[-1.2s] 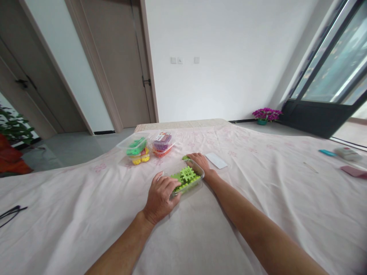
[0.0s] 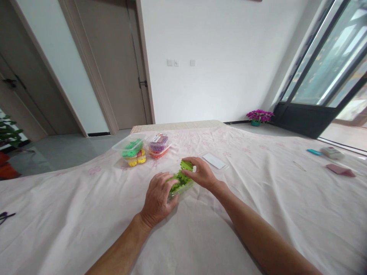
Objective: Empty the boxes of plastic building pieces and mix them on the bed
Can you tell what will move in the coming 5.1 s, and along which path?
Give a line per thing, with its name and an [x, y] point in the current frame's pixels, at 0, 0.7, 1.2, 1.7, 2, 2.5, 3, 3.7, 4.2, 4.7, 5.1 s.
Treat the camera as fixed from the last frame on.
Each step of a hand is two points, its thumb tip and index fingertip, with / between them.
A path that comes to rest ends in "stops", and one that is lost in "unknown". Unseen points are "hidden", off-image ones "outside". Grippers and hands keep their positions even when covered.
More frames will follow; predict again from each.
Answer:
bunch of lime green building pieces: [187, 166] [184, 174] stops
right hand: [183, 172]/[183, 162] [185, 174]/[181, 174] [187, 174]/[183, 174] [186, 174]/[182, 174] stops

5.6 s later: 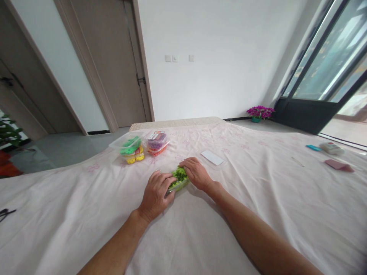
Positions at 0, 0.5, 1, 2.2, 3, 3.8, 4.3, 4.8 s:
clear box of lime green pieces: [178, 181] [177, 181] [178, 179] [181, 184] [183, 190] [185, 192] stops
clear lid with label: [212, 157] [212, 157] hidden [196, 163] [184, 177] stops
left hand: [172, 190]/[177, 181] [173, 189]/[177, 181] [171, 189]/[173, 176] [176, 193]/[167, 167] [169, 181]/[164, 166] [166, 184]/[160, 167] [167, 184]/[161, 168] [172, 184]/[171, 181]
right hand: [184, 167]/[178, 169] [185, 169]/[178, 169] [200, 159]/[200, 151] [204, 151]/[201, 153] [187, 165]/[186, 165] [191, 158]/[185, 163] [194, 165]/[192, 171] [194, 165]/[189, 171]

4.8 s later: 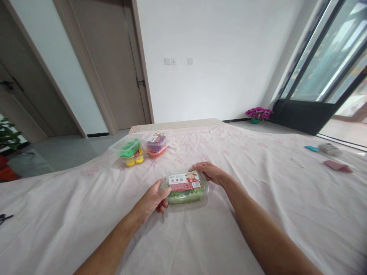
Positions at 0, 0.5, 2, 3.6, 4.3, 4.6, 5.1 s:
clear box of lime green pieces: [185, 195] [186, 195] [213, 154] [206, 153] stops
clear lid with label: [185, 182] [185, 183] [214, 147] [207, 146] stops
left hand: [172, 186]/[171, 183] [172, 189]/[169, 179] [174, 198]/[179, 192] stops
right hand: [194, 167]/[190, 172] [194, 167]/[189, 172] [221, 154]/[221, 156] [206, 161]/[208, 158] [205, 164]/[203, 161] stops

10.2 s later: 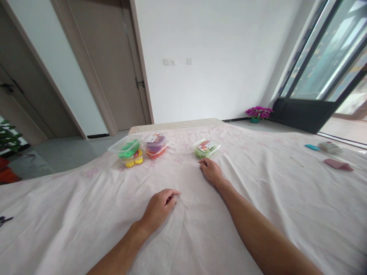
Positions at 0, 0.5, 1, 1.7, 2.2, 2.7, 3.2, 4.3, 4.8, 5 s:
clear box of lime green pieces: [205, 151] [205, 151] [205, 151] [205, 151] [205, 152] [207, 151] [226, 153] [224, 156] stops
clear lid with label: [207, 145] [207, 145] [207, 145] [207, 145] [207, 145] [208, 145] [227, 146] [226, 150] stops
clear box of purple pieces: [155, 142] [155, 142] [155, 142] [155, 142] [155, 142] [155, 142] [155, 142] [160, 141] [161, 140] [167, 140]
left hand: [174, 199]/[180, 195] [174, 198]/[181, 195] [174, 198]/[180, 196] [165, 192]/[167, 178] [167, 193]/[170, 183] [168, 192]/[170, 183] [166, 192]/[169, 181] [165, 147]/[153, 140] [164, 144]/[157, 140] [166, 145]/[161, 141]
right hand: [203, 165]/[200, 163] [203, 165]/[200, 163] [203, 165]/[200, 163] [205, 163]/[202, 158] [208, 159]/[206, 151] [216, 155]/[213, 153] [246, 158]/[239, 151] [222, 161]/[222, 156] stops

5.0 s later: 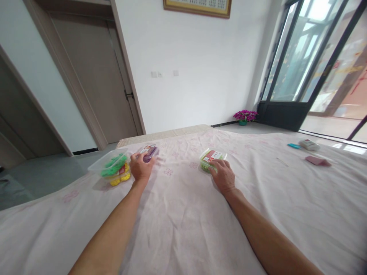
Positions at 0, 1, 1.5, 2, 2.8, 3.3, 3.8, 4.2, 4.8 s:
clear box of purple pieces: [149, 154] [192, 156] [195, 152] stops
clear box of orange-red pieces: [144, 165] [144, 165] [144, 165] [145, 160] [176, 160] stops
open clear box of emerald green pieces: [112, 164] [112, 164] [112, 164] [112, 164] [112, 164] [112, 164] [118, 165] [123, 166] [181, 181]
left hand: [153, 157]/[148, 153] [187, 165]/[186, 157] [176, 164]/[176, 153] [148, 164]/[148, 158] [179, 164]/[182, 159] [167, 164]/[167, 153] unknown
right hand: [211, 167]/[209, 164] [206, 171]/[204, 170] [212, 175]/[204, 167] [208, 173]/[203, 166] [206, 172]/[202, 166] [206, 172]/[202, 166] [206, 171]/[202, 166] [206, 172]/[202, 166] [208, 173]/[202, 166]

